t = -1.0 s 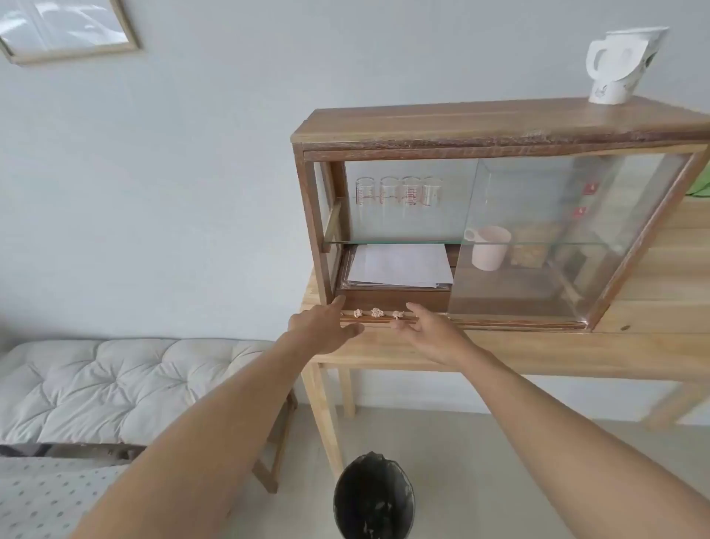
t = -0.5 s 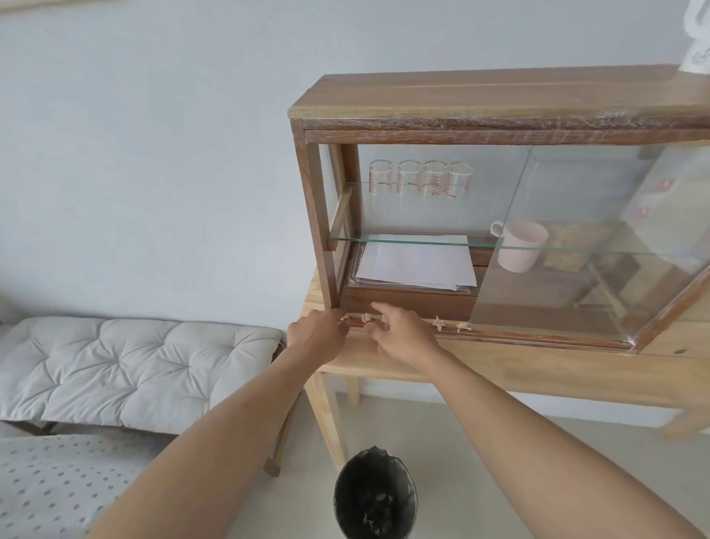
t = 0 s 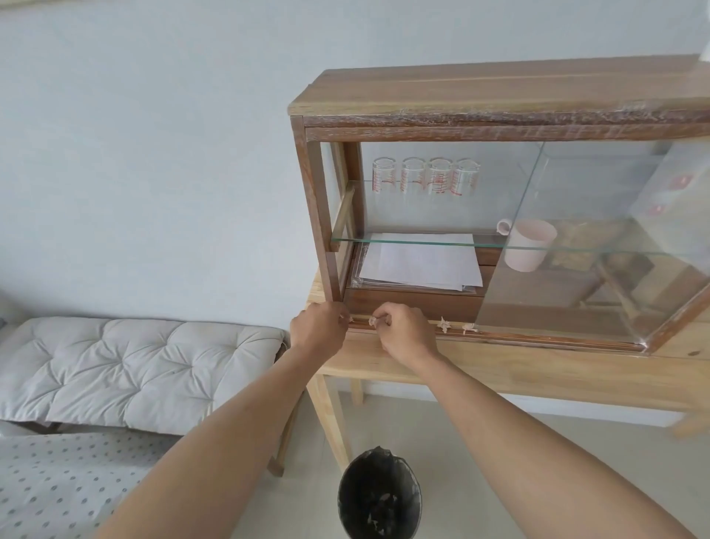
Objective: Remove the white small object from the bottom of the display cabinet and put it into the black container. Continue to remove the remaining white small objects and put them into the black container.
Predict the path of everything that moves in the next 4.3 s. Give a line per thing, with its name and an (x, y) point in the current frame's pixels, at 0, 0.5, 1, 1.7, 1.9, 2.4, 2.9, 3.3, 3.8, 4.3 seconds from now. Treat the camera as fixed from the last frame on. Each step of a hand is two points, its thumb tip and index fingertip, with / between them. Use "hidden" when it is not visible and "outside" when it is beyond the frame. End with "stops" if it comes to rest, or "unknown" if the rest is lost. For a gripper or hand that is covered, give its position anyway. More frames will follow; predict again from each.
small white crumpled scrap: (347, 318) (345, 352) (342, 390) (372, 473) hidden hidden hidden hidden hidden hidden
small white crumpled scrap: (374, 321) (393, 340) (401, 414) (400, 497) hidden hidden hidden hidden hidden hidden
small white crumpled scrap: (398, 332) (398, 332) (398, 332) (398, 332) (398, 332) (398, 332) (393, 322) (396, 325) (397, 415) (386, 497)
small white crumpled scrap: hidden hidden (415, 323) (415, 323) (415, 323) (415, 323) (415, 324) (418, 326) (415, 392) (409, 483)
left hand: (341, 315)/(346, 317) (342, 318)/(342, 321) (347, 388)/(346, 390) (360, 423)/(364, 421) (357, 412)/(361, 412) (377, 343)/(373, 341) (396, 317)/(392, 314) (388, 320)/(388, 321) (389, 397)/(388, 397) (376, 414)/(379, 406)
right hand: (379, 319)/(372, 321) (395, 334)/(391, 333) (402, 397)/(398, 401) (406, 452)/(403, 451) (413, 434)/(409, 437) (429, 351)/(424, 352) (419, 324)/(419, 313) (419, 322)/(417, 328) (416, 393)/(416, 401) (423, 435)/(419, 434)

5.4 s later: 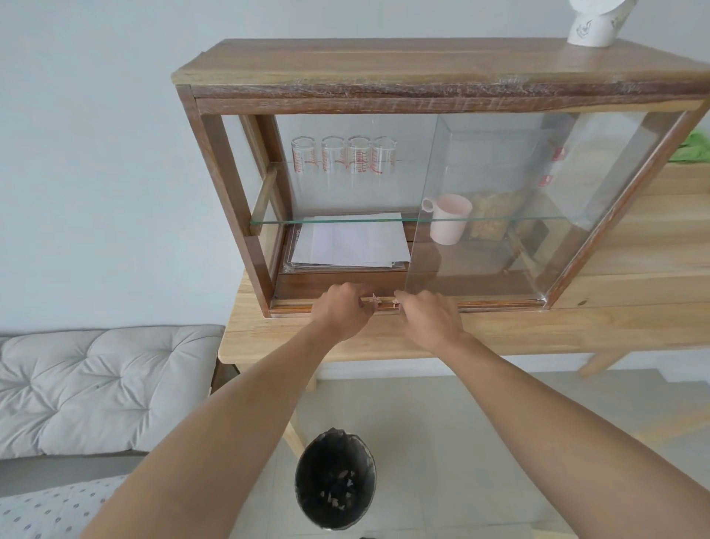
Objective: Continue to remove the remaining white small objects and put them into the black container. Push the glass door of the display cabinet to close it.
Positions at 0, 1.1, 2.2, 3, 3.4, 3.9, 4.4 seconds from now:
small white crumpled scrap: (374, 300) (348, 368) hidden hidden hidden hidden hidden
small white crumpled scrap: (396, 301) (370, 374) hidden hidden hidden hidden hidden
sliding glass door: (510, 211) (510, 211) (510, 211) (510, 217) (455, 217) (367, 220) (341, 222)
left hand: (374, 299)/(375, 289) (343, 370)/(344, 375) (308, 334)/(308, 334) (290, 295)/(238, 244) (291, 297)/(238, 244) (284, 302)/(238, 248) (280, 304)/(243, 251)
right hand: (410, 311)/(405, 308) (371, 376)/(372, 381) (386, 338)/(380, 342) (480, 255)/(482, 181) (430, 251)/(423, 178) (347, 253)/(320, 178) (322, 248)/(285, 175)

